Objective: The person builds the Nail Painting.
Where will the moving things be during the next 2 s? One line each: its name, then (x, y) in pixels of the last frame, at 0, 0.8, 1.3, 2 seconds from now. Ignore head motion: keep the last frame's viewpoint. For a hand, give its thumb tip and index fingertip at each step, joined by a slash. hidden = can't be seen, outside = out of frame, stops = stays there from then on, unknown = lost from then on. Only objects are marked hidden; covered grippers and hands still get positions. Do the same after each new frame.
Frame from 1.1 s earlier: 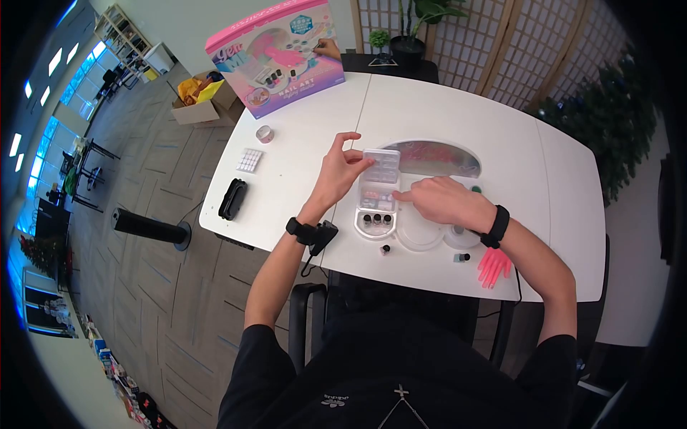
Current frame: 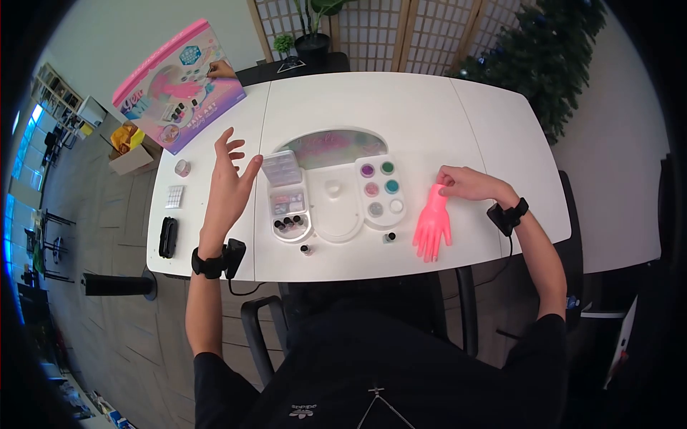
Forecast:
pink practice hand model: (434, 222) (342, 196) (331, 189) (334, 194)
left hand: (259, 157)/(232, 129) (337, 184)/(335, 182) (326, 176)/(322, 173) (325, 180)/(325, 183)
right hand: (441, 192)/(443, 188) (337, 152)/(336, 149) (338, 177)/(349, 175) (341, 178)/(355, 184)

